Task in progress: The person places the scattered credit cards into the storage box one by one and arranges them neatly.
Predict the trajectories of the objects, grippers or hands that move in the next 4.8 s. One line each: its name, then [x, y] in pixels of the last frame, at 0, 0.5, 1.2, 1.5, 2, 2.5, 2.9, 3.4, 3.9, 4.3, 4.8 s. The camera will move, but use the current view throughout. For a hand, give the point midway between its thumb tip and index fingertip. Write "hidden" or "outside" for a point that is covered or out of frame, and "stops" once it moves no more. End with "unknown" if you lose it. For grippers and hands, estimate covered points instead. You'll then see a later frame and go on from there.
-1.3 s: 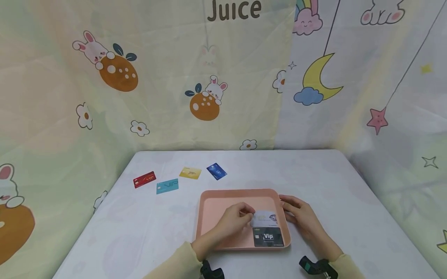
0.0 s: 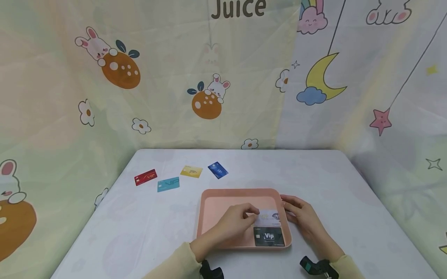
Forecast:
left hand: [260, 216] [243, 199] [211, 184] [201, 181] [189, 178] [179, 179] [173, 182] [165, 185] [161, 186] stops

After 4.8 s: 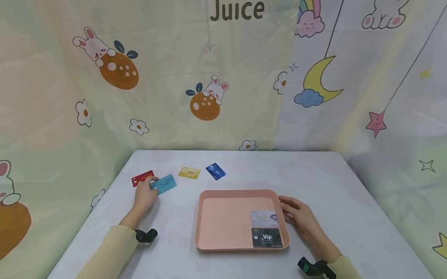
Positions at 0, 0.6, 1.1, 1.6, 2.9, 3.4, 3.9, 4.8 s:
teal VIP card: [163, 184] [168, 182] [176, 182] [187, 184] [194, 185] [202, 187] [211, 190] [227, 202]
left hand: [157, 185] [161, 181] [167, 179] [177, 183] [185, 183] [191, 184] [201, 189] [222, 196]

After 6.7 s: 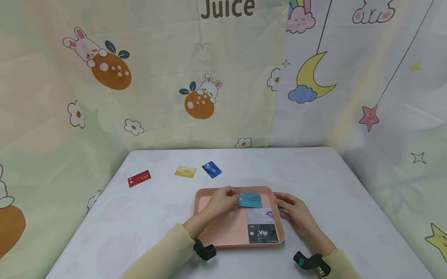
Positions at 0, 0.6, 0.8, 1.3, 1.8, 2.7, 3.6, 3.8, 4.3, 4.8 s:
left hand: [242, 196] [247, 198] [249, 199] [254, 211] [253, 211] [236, 194] [204, 187] [197, 186] [177, 183] [160, 183]

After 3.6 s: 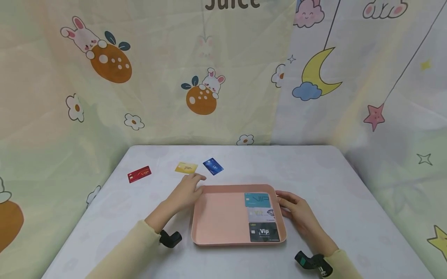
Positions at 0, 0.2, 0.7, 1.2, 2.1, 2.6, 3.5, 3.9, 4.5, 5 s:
red VIP card: [140, 174] [140, 174] [140, 174] [140, 174] [139, 174] [139, 175] [140, 176] [145, 178] [158, 174] [172, 174]
left hand: [206, 184] [199, 184] [178, 180] [161, 179] [134, 175] [134, 178] [135, 179] [138, 177] [150, 172] [162, 172]

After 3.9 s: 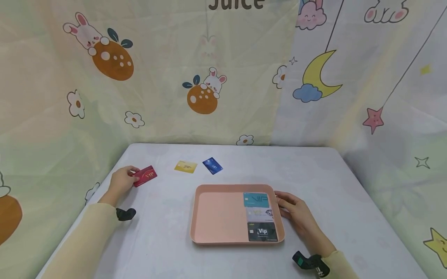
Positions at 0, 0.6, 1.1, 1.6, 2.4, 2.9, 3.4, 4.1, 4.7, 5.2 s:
red VIP card: [145, 176] [158, 172] [172, 173] [182, 174] [194, 185] [201, 190] [209, 198] [223, 210] [229, 219] [229, 225]
left hand: [138, 175] [150, 171] [162, 170] [171, 170] [184, 180] [191, 186] [199, 193] [215, 202] [223, 211] [223, 216]

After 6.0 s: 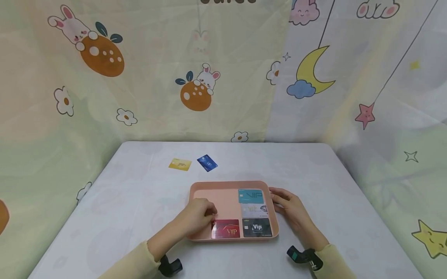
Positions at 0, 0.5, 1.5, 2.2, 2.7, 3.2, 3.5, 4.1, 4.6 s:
left hand: [218, 218] [216, 213] [197, 180] [180, 166] [172, 161] [175, 161] [172, 163] stops

